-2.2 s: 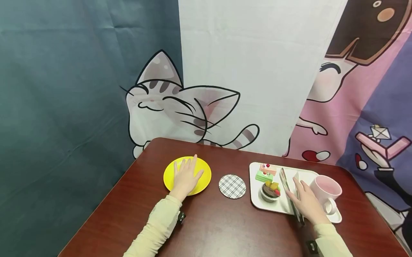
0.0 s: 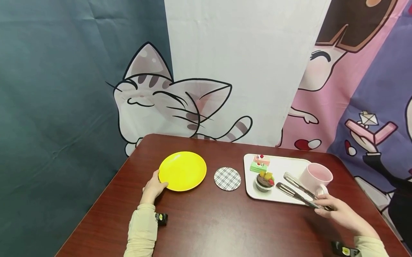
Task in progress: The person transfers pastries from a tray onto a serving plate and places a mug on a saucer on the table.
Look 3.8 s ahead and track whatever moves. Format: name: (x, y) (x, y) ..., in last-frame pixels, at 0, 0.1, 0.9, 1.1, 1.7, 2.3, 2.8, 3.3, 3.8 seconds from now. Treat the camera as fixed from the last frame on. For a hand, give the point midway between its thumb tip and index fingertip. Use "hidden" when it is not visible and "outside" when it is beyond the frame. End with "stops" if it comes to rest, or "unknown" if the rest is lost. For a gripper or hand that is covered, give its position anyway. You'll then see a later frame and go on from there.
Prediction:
metal tongs: (304, 194) (303, 198) (285, 194) (284, 194) (281, 188) (280, 189) (280, 191) (280, 190) (275, 187)
chocolate fruit cupcake: (265, 181) (265, 181) (265, 181) (265, 181) (265, 181) (265, 181) (265, 181) (265, 181) (249, 171)
right hand: (315, 209) (314, 213) (296, 209) (295, 208) (292, 200) (290, 201) (287, 198) (284, 194) (275, 190)

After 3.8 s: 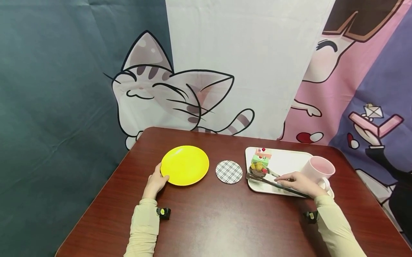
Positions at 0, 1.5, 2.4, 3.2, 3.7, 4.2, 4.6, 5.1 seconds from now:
metal tongs: (277, 181) (276, 180) (253, 169) (218, 166) (200, 167) (193, 165) stops
chocolate fruit cupcake: (258, 171) (258, 167) (235, 157) (201, 158) (183, 160) (176, 158) stops
right hand: (277, 184) (279, 184) (254, 172) (219, 169) (201, 169) (192, 168) (188, 168) (192, 167)

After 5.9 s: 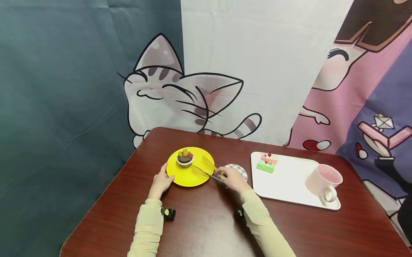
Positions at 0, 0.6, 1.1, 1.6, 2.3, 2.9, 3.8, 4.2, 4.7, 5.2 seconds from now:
metal tongs: (217, 174) (241, 177) (274, 181) (291, 180) (291, 179) (291, 180) (285, 178) (276, 177) (255, 173) (229, 176)
green cake slice: (265, 166) (265, 166) (265, 166) (265, 166) (265, 166) (264, 167) (260, 162) (249, 160) (230, 156) (203, 166)
right hand: (215, 176) (241, 184) (276, 192) (293, 190) (293, 187) (293, 189) (288, 185) (278, 178) (259, 177) (231, 178)

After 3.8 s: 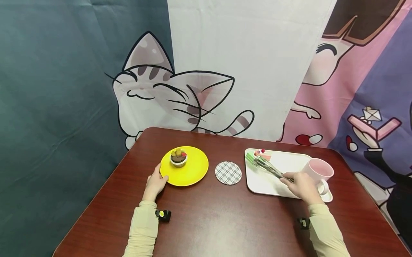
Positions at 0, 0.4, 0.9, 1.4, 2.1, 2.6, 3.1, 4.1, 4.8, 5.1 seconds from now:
metal tongs: (278, 173) (269, 173) (249, 170) (223, 174) (214, 173) (216, 173) (235, 171) (288, 167) stops
green cake slice: (253, 159) (243, 158) (224, 154) (196, 165) (186, 170) stops
right hand: (282, 180) (271, 174) (253, 174) (225, 176) (213, 177) (218, 176) (236, 173) (289, 170) stops

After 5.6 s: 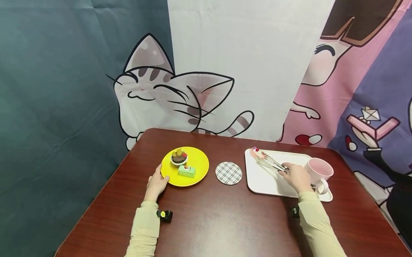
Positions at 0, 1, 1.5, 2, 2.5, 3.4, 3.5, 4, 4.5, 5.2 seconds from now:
metal tongs: (281, 168) (269, 168) (246, 169) (225, 169) (218, 170) (227, 166) (231, 165) (258, 165) (273, 173) (281, 179)
pink cake slice: (257, 154) (244, 150) (220, 153) (199, 156) (195, 160) stops
right hand: (281, 170) (270, 169) (247, 169) (225, 170) (217, 172) (227, 166) (231, 165) (259, 166) (273, 174) (283, 181)

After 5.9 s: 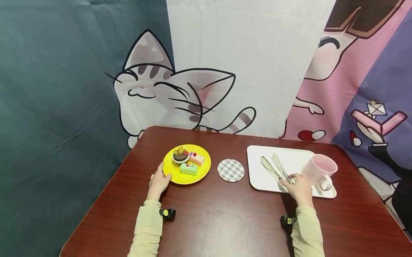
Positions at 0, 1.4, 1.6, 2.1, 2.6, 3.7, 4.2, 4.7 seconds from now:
pink mug: (319, 170) (319, 170) (319, 170) (319, 171) (325, 166) (302, 156) (293, 155) (277, 153)
right hand: (286, 181) (327, 181) (326, 182) (324, 182) (332, 178) (310, 169) (302, 167) (286, 166)

